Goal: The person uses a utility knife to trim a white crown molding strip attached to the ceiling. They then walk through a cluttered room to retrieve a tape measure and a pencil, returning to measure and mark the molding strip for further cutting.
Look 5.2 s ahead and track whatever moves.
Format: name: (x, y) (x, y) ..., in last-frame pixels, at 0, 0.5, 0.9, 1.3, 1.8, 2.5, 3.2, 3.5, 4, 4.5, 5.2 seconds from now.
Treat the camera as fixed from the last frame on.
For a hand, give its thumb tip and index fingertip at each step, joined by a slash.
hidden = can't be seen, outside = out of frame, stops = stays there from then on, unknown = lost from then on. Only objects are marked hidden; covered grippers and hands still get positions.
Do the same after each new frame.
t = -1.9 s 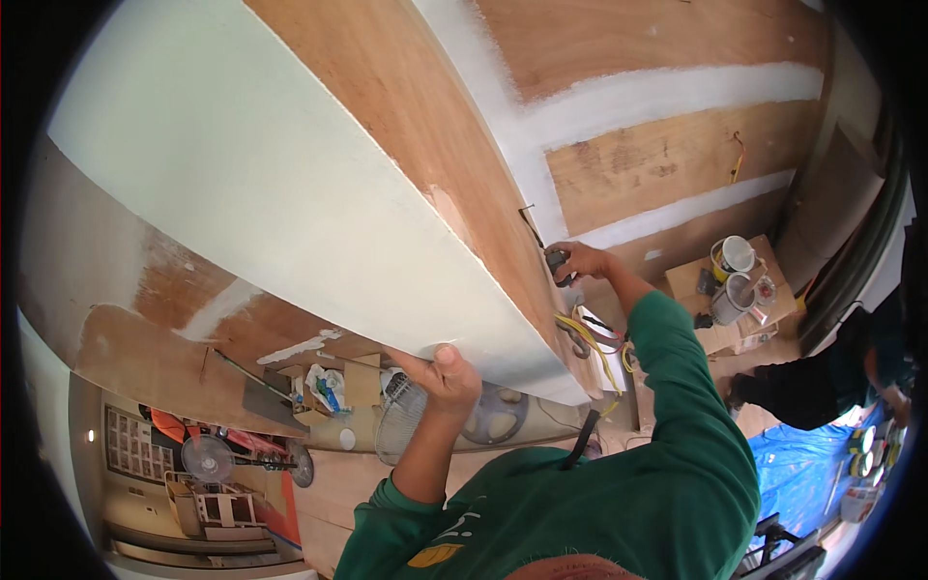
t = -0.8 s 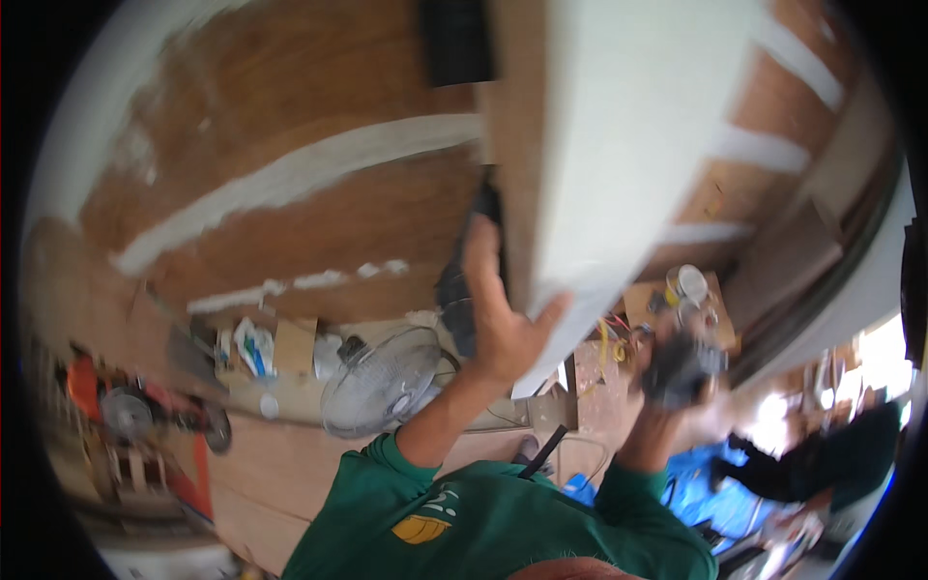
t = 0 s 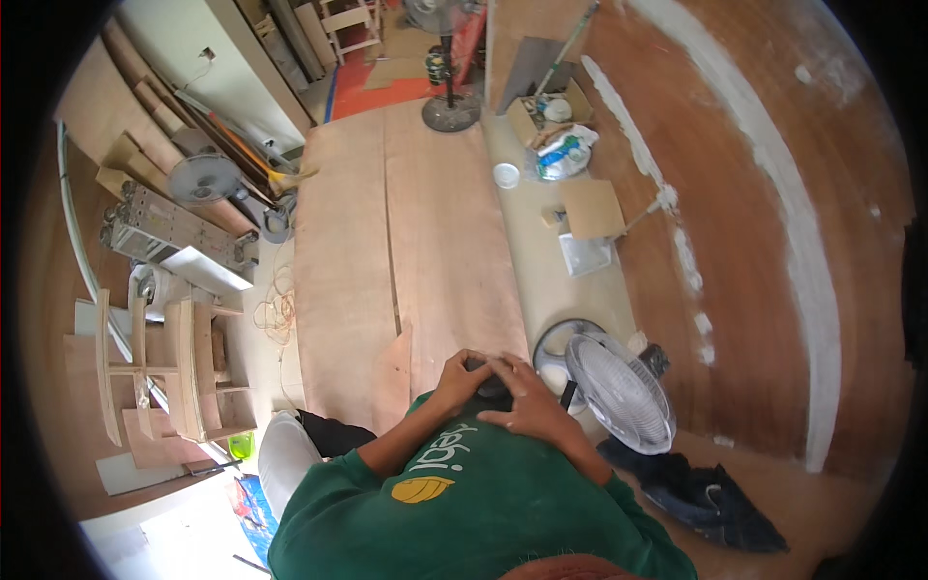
black tape measure with green blade: (490, 383) (467, 244) (412, 166) (375, 101) (359, 55) (381, 22) (423, 14) (438, 12) outside outside outside
left hand: (501, 366)/(494, 362) (455, 240)/(460, 248) (404, 166)/(407, 177) (356, 105)/(353, 111) (313, 55)/(310, 61) (314, 98)/(311, 102) (353, 43)/(353, 46) (376, 11)/(375, 14) outside outside outside
right hand: (491, 405)/(503, 356) (461, 249)/(461, 229) (404, 162)/(403, 158) (372, 99)/(374, 100) (363, 55)/(364, 60) (372, 20)/(380, 24) (424, 61)/(430, 64) (433, 11)/(439, 13) outside outside outside

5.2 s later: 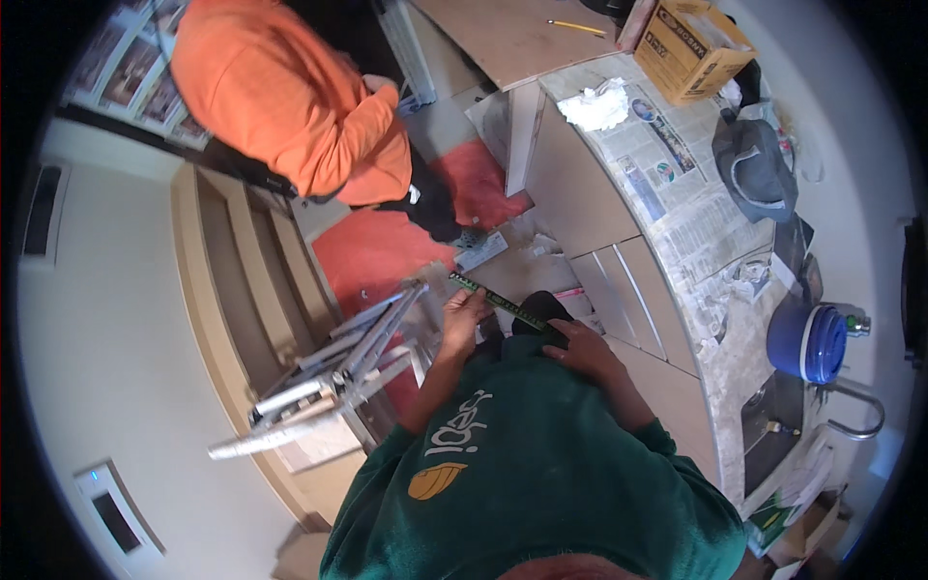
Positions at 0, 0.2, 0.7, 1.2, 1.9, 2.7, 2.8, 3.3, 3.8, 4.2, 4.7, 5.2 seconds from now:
black tape measure with green blade: (557, 336) (551, 308) (568, 268) (544, 252) (433, 171) (429, 166) (427, 166) (433, 161) (428, 172) (444, 181) (463, 199) (425, 173)
left hand: (482, 289)/(485, 290) (486, 251)/(488, 252) (489, 185)/(490, 188) (490, 80)/(487, 80) (535, 61)/(536, 48) (536, 63)/(537, 50) (536, 63)/(537, 50) (536, 63)/(538, 50) (532, 62)/(534, 51) (464, 167)/(469, 171) (478, 197)/(481, 203) (420, 180)/(433, 180)
right hand: (548, 350)/(553, 318) (542, 318)/(550, 292) (558, 275)/(564, 261) (530, 246)/(546, 246) (429, 158)/(439, 169) (415, 154)/(438, 167) (415, 153)/(436, 164) (420, 149)/(434, 156) (433, 158)/(433, 167) (472, 173)/(457, 172) (485, 195)/(471, 196) (501, 203)/(496, 208)

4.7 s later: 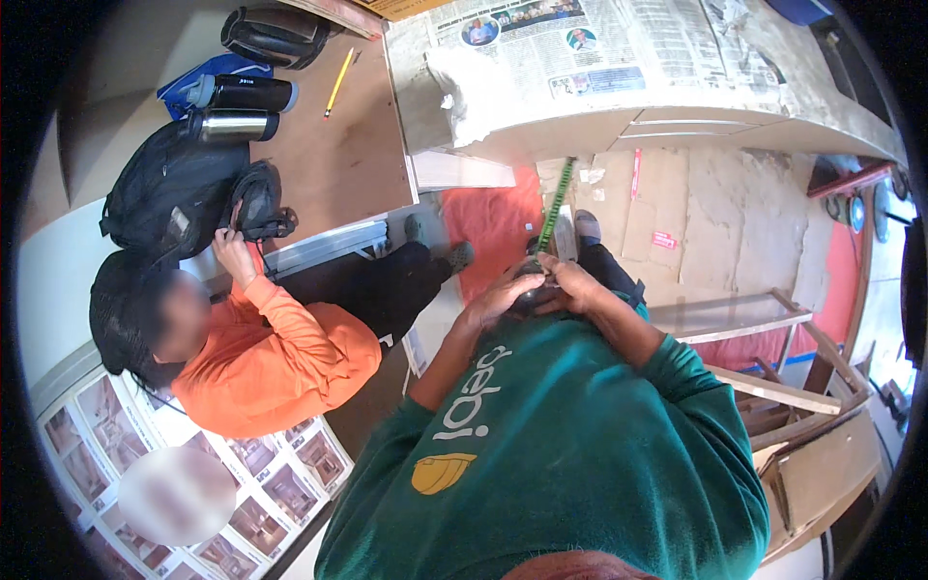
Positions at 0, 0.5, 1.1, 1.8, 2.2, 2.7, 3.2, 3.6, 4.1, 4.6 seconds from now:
black tape measure with green blade: (532, 284) (490, 316) (412, 409) (473, 400) (484, 396) (491, 385) (495, 372) (464, 355) (430, 334) (421, 321)
left hand: (542, 279)/(543, 265) (502, 336)/(502, 311) (423, 429)/(417, 390) (481, 422)/(474, 394) (494, 416)/(484, 389) (504, 402)/(490, 374) (507, 384)/(490, 367) (478, 361)/(461, 353) (442, 345)/(429, 334) (432, 339)/(418, 314)
right hand: (535, 257)/(527, 266) (550, 241)/(551, 245) (599, 195)/(598, 204) (618, 205)/(614, 212) (622, 207)/(620, 213) (619, 210)/(618, 214) (568, 208)/(568, 201) (444, 192)/(446, 169) (439, 217)/(445, 173) (452, 233)/(444, 194)

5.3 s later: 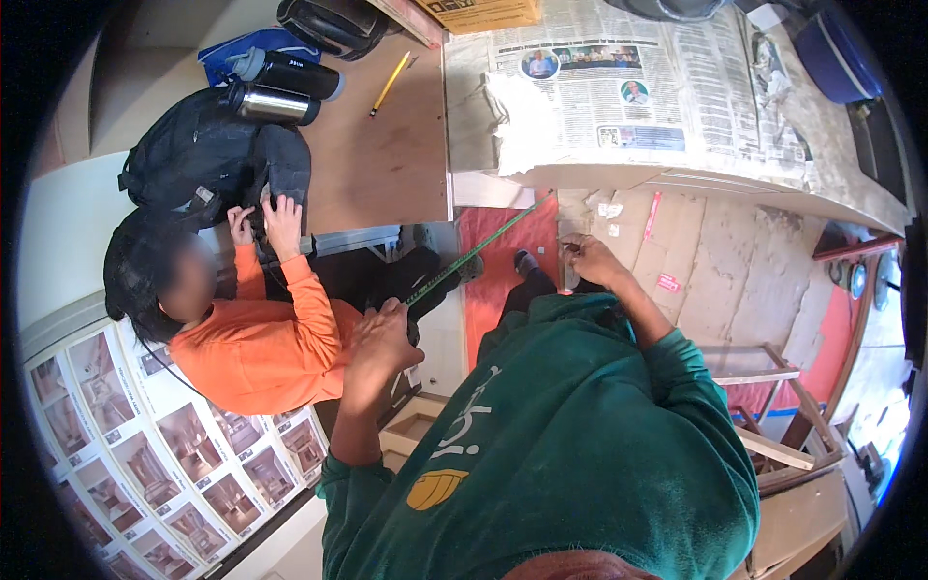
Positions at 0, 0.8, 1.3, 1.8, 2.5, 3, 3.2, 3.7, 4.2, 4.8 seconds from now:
black tape measure with green blade: (400, 322) (429, 285) (442, 275) (433, 278) (355, 346) (374, 281) (391, 261) (424, 235) (431, 216) (447, 208)
left hand: (412, 353)/(401, 319) (433, 318)/(426, 288) (449, 312)/(442, 278) (445, 320)/(439, 282) (372, 371)/(362, 329) (378, 309)/(368, 274) (390, 293)/(378, 260) (427, 264)/(408, 249) (432, 242)/(417, 226) (450, 229)/(433, 216)
right hand: (562, 256)/(561, 244) (545, 262)/(546, 245) (470, 265)/(466, 249) (469, 258)/(470, 252) (457, 245)/(451, 238) (598, 161)/(594, 146) (589, 189)/(585, 174) (538, 301)/(540, 291) (546, 277)/(546, 268) (578, 262)/(574, 251)

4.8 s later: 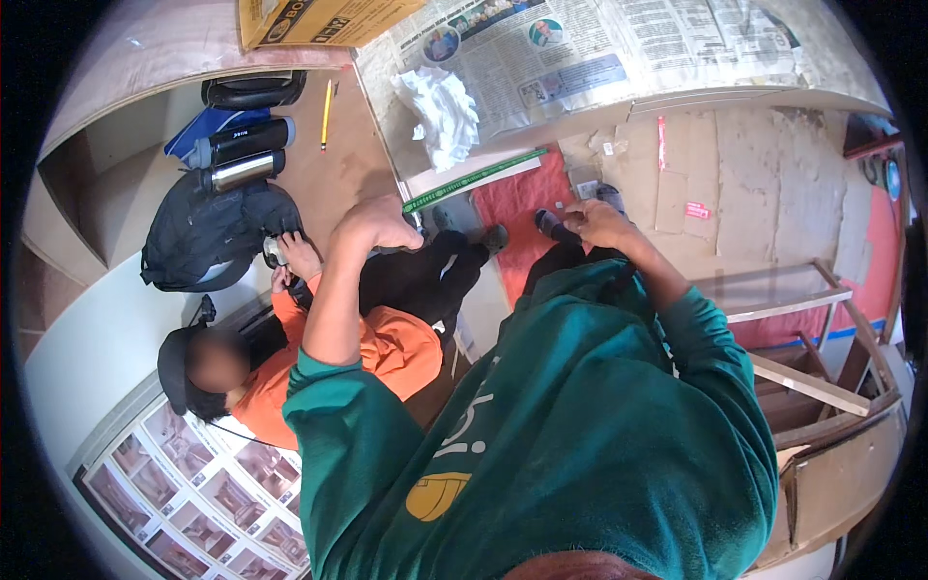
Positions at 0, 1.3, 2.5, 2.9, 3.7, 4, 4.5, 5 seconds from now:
black tape measure with green blade: (405, 220) (437, 309) (424, 236) (420, 231) (409, 227) (398, 230) (348, 257) (354, 243)
left hand: (409, 241)/(396, 230) (451, 328)/(434, 309) (433, 258)/(411, 241) (428, 247)/(409, 233) (419, 239)/(404, 232) (406, 245)/(392, 230) (361, 269)/(346, 238) (365, 255)/(351, 232)
right hand: (566, 226)/(561, 215) (593, 249)/(595, 246) (472, 218)/(470, 236) (450, 195)/(440, 210) (423, 208)/(414, 214) (422, 206)/(416, 212) (421, 198)/(417, 203) (430, 196)/(428, 208)

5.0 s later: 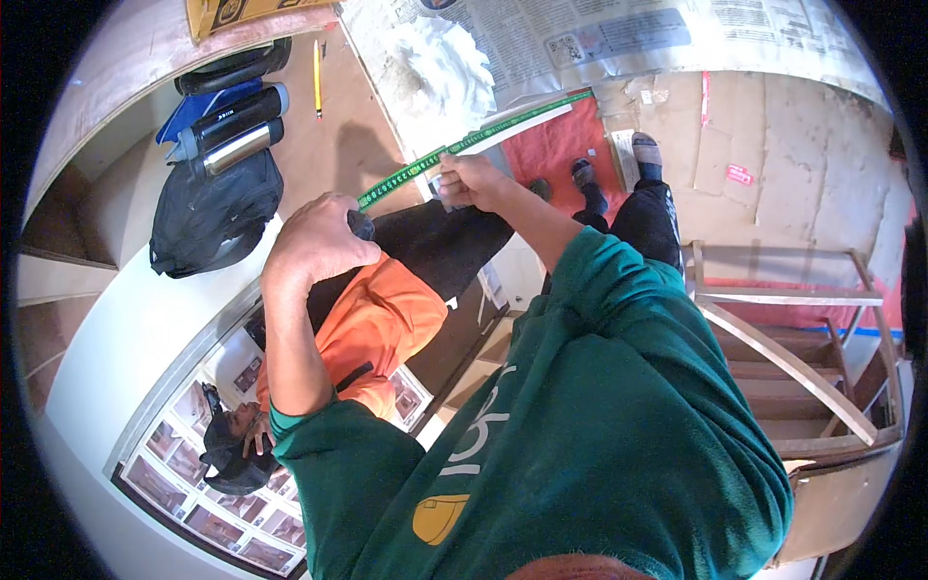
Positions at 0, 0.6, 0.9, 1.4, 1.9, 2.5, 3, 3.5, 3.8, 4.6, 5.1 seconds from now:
black tape measure with green blade: (358, 225) (345, 216) (363, 222) (367, 213) (367, 207) (363, 206) (362, 206) (372, 208) (379, 216) (391, 222) (413, 230)
left hand: (366, 251)/(351, 220) (355, 243)/(338, 227) (368, 251)/(351, 233) (369, 241)/(348, 221) (368, 238)/(348, 225) (367, 242)/(347, 223) (372, 241)/(352, 216) (377, 239)/(359, 203) (385, 250)/(369, 205) (395, 256)/(375, 226) (419, 268)/(402, 233)
right hand: (444, 158)/(443, 172) (655, 169)/(657, 171) (679, 88)/(675, 92) outside outside outside stops

